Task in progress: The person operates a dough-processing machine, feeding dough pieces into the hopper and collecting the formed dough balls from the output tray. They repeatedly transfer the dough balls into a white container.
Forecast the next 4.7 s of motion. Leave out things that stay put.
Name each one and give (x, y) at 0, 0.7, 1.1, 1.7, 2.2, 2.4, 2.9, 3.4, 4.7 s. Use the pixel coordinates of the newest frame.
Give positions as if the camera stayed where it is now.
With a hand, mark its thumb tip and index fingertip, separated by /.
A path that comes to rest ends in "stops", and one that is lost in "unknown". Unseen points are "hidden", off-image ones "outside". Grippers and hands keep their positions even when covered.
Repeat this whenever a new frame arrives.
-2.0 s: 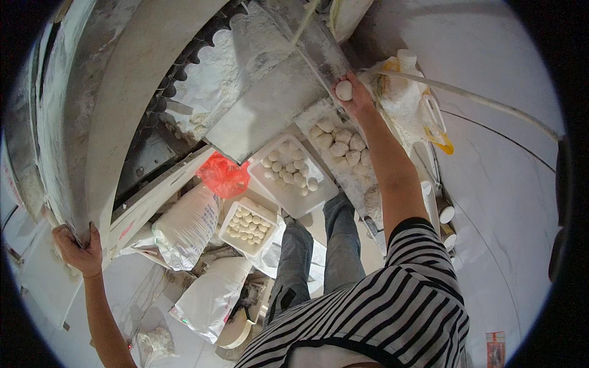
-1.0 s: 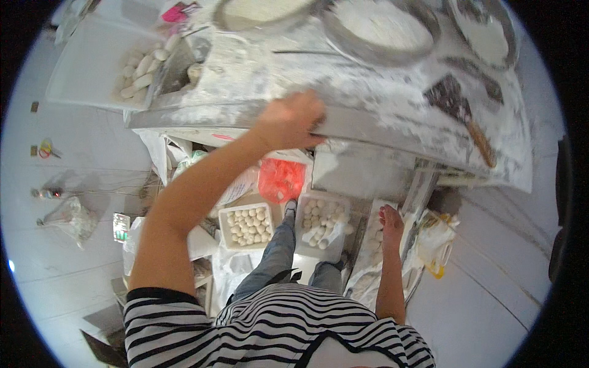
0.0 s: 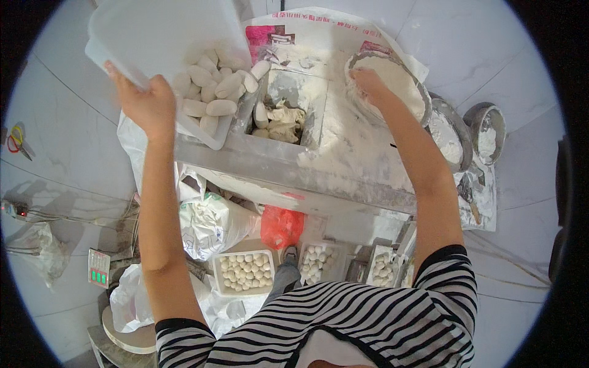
translucent white plastic tub: (173, 57) (302, 61) (243, 265) (214, 333) (326, 327) (326, 327) (326, 327) (326, 327) hidden
oblong dough piece: hidden (319, 170) (309, 160) hidden hidden hidden hidden hidden hidden
left hand: (157, 77)/(120, 55) (300, 93)/(343, 77) (129, 159)/(81, 151) (191, 364)/(175, 363) (236, 301)/(233, 297) (304, 210)/(291, 198) (366, 151)/(367, 126) (378, 164)/(379, 147) (393, 182)/(395, 175)
right hand: (346, 69)/(347, 77) (417, 16)/(403, 12) (305, 155)/(310, 160) (360, 256)/(355, 251) (371, 316)/(369, 316) (379, 313)/(379, 313) (365, 307)/(372, 307) (380, 300)/(383, 300) (392, 275)/(389, 275)

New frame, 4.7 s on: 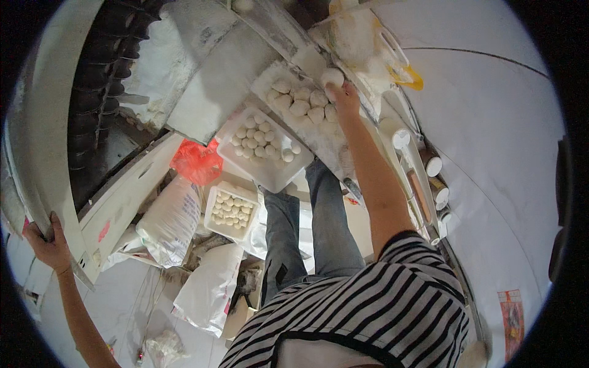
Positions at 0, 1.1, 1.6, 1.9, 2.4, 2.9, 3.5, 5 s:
right hand: (328, 89)/(331, 87) (290, 34)/(287, 34) (297, 44)/(297, 48) (306, 35)/(296, 38) (302, 35)/(297, 40) (291, 35)/(286, 30) (299, 38)/(293, 42) (302, 72)/(297, 77)

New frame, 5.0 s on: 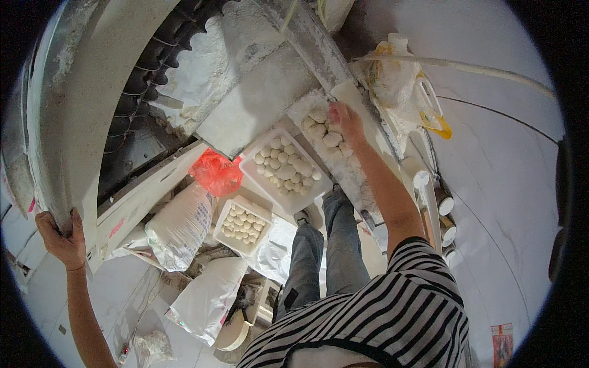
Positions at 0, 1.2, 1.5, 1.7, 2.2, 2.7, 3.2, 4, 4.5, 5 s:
white plastic tub: (243, 225) (243, 225) (243, 225) (243, 225) (243, 225) (243, 225) (243, 225) (247, 225) (253, 219) (263, 259)
round dough ball: hidden (338, 87) (338, 97) (309, 128) hidden hidden hidden hidden hidden hidden
left hand: (71, 209)/(56, 221) (68, 209)/(56, 220) (67, 211)/(56, 217) (70, 211)/(56, 218) (67, 208)/(55, 214) (68, 211)/(56, 219) (68, 204)/(52, 208) (239, 246)/(238, 251) (243, 244)/(244, 247) (247, 302)/(243, 296)
right hand: (338, 104)/(331, 107) (340, 69)/(335, 68) (338, 75)/(331, 70) (324, 113)/(314, 117) (338, 66)/(330, 73) (343, 63)/(340, 71) (338, 55)/(333, 58) (289, 205)/(295, 198) (252, 213)/(254, 208) (268, 238)/(270, 230)

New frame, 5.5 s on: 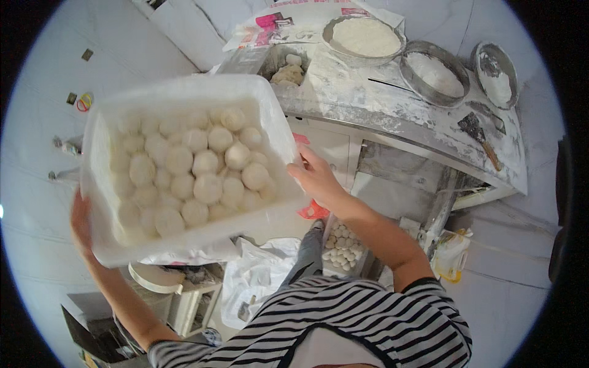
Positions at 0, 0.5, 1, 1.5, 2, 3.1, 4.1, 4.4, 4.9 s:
white plastic tub: (189, 170) (207, 44) (217, 28) (183, 57) (173, 224) (277, 254) stops
left hand: (87, 200)/(88, 184) outside outside (110, 45)/(109, 40) (119, 263)/(114, 251) (294, 286)/(292, 280) (304, 304)/(300, 299) (305, 304)/(303, 300) (307, 305)/(305, 301)
right hand: (290, 169)/(285, 149) (243, 113)/(238, 108) (239, 86)/(237, 80) (338, 80)/(343, 68) (351, 71)/(362, 52) (403, 291)/(405, 296) (411, 265)/(411, 274) (415, 271)/(415, 270) (419, 244)/(417, 250)

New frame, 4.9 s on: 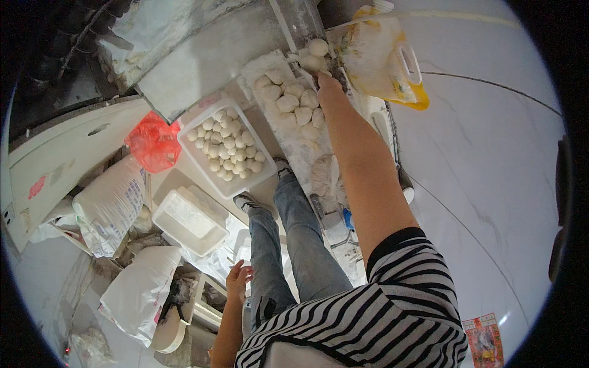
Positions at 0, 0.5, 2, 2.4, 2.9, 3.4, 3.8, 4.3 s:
white plastic tub: (190, 222) (190, 222) (190, 222) (190, 222) (190, 222) (190, 222) (197, 215) (224, 177)
translucent plastic tub of dough balls: (226, 145) (226, 145) (226, 145) (229, 148) (209, 227) (223, 280) stops
left hand: (245, 268)/(243, 260) (252, 260)/(250, 254) (245, 211)/(242, 208) (214, 171)/(219, 170) (237, 252)/(241, 253) (234, 275)/(234, 271) (247, 254)/(250, 250) (250, 265)/(250, 259)
right hand: (317, 70)/(322, 78) (315, 68)/(324, 59) (246, 168)/(253, 156) (266, 115)/(269, 113) (205, 203)/(208, 207) (200, 262)/(199, 255) (212, 207)/(219, 199) (260, 169)/(265, 162)

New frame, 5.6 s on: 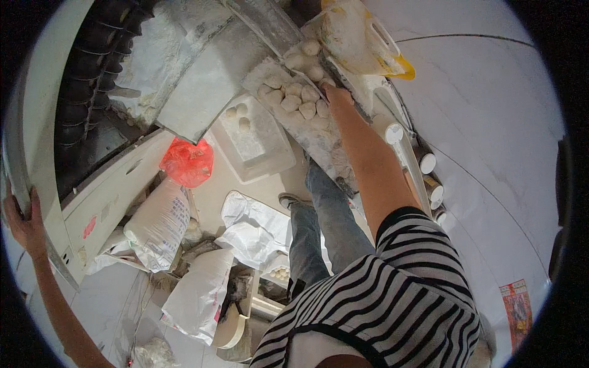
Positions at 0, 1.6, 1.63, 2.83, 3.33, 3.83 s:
left hand: (30, 194)/(15, 186) (32, 208)/(14, 198) (32, 209)/(14, 200) (34, 206)/(15, 194) stops
right hand: (323, 83)/(337, 89) (292, 68)/(305, 49) (291, 67)/(304, 48) (353, 119)/(359, 118) (309, 74)/(335, 82) (304, 86)/(307, 78)

